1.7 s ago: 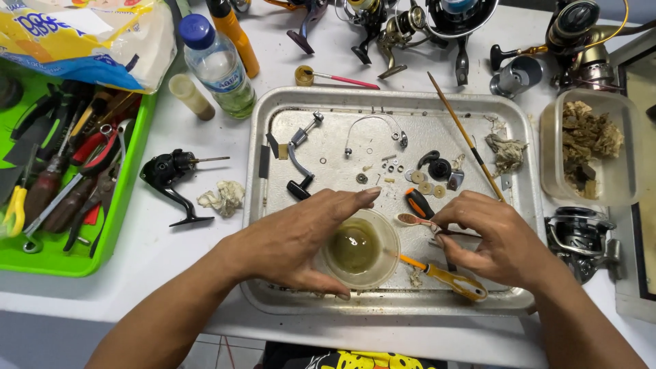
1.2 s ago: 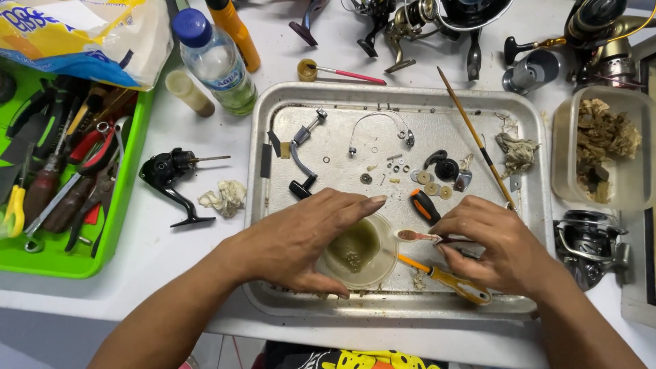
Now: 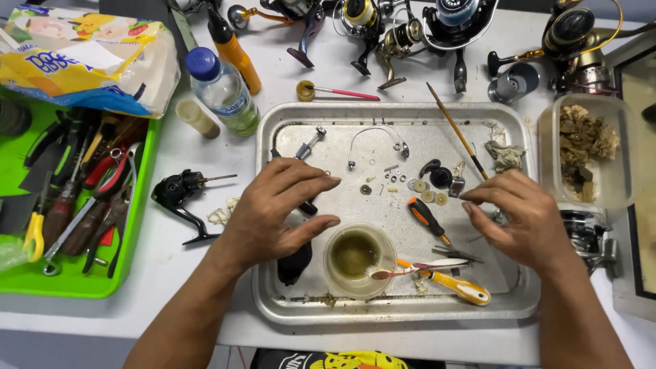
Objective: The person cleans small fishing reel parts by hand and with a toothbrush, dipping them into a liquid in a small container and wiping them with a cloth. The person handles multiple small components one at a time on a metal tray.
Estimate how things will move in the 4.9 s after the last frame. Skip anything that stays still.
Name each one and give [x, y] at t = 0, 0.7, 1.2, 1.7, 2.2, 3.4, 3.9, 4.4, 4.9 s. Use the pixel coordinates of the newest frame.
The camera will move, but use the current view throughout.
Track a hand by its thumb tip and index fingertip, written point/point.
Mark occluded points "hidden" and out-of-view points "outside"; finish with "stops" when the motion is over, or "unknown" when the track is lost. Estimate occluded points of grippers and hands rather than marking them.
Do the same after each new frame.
left hand: [340, 221]/[336, 181] [312, 182]/[307, 168] [310, 186]/[311, 175] [304, 181]/[314, 171] [313, 186]/[320, 176] [294, 168]/[295, 158] [293, 183]/[295, 180] [312, 218]/[314, 205] [334, 253]/[338, 212]
right hand: [464, 208]/[465, 199] [419, 194]/[416, 181] [414, 191]/[414, 180] [391, 189]/[390, 178] [386, 190]/[385, 180] [385, 198]/[383, 184] [405, 188]/[406, 182] [468, 190]/[469, 190] [492, 190]/[489, 180]

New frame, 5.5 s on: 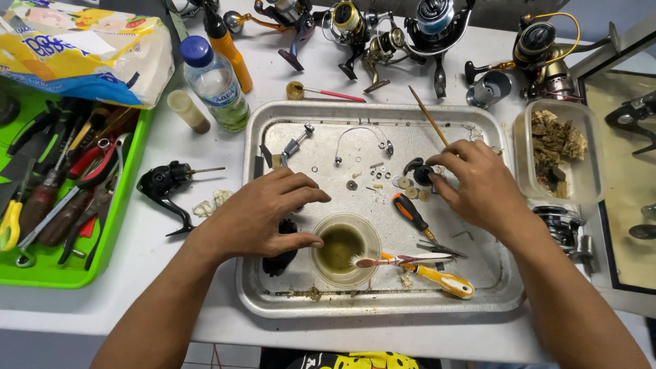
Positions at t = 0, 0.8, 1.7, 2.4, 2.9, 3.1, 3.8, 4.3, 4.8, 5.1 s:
small curved black reel bail arm: [413, 165] [390, 199] [363, 233] [366, 238] [359, 242] stops
left hand: [327, 243]/[329, 198] [371, 238]/[364, 201] [358, 242]/[354, 227] [362, 256]/[356, 238] [358, 254]/[349, 241] [357, 254]/[345, 241] [356, 251]/[348, 238] [358, 264]/[348, 241] [358, 260]/[351, 243] [357, 257]/[353, 242]
right hand: [432, 175]/[432, 163] [398, 185]/[398, 178] [381, 231]/[371, 224] [379, 244]/[373, 232] [374, 248]/[363, 231] [371, 247]/[364, 228] [369, 249]/[362, 238] [372, 249]/[375, 232] stops

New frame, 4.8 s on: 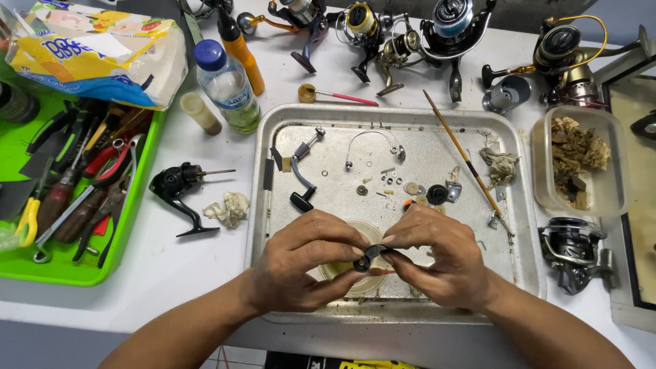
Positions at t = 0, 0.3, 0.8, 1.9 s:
left hand: [366, 271]/[360, 254] [365, 268]/[362, 253] [364, 260]/[360, 245] [363, 259]/[357, 237]

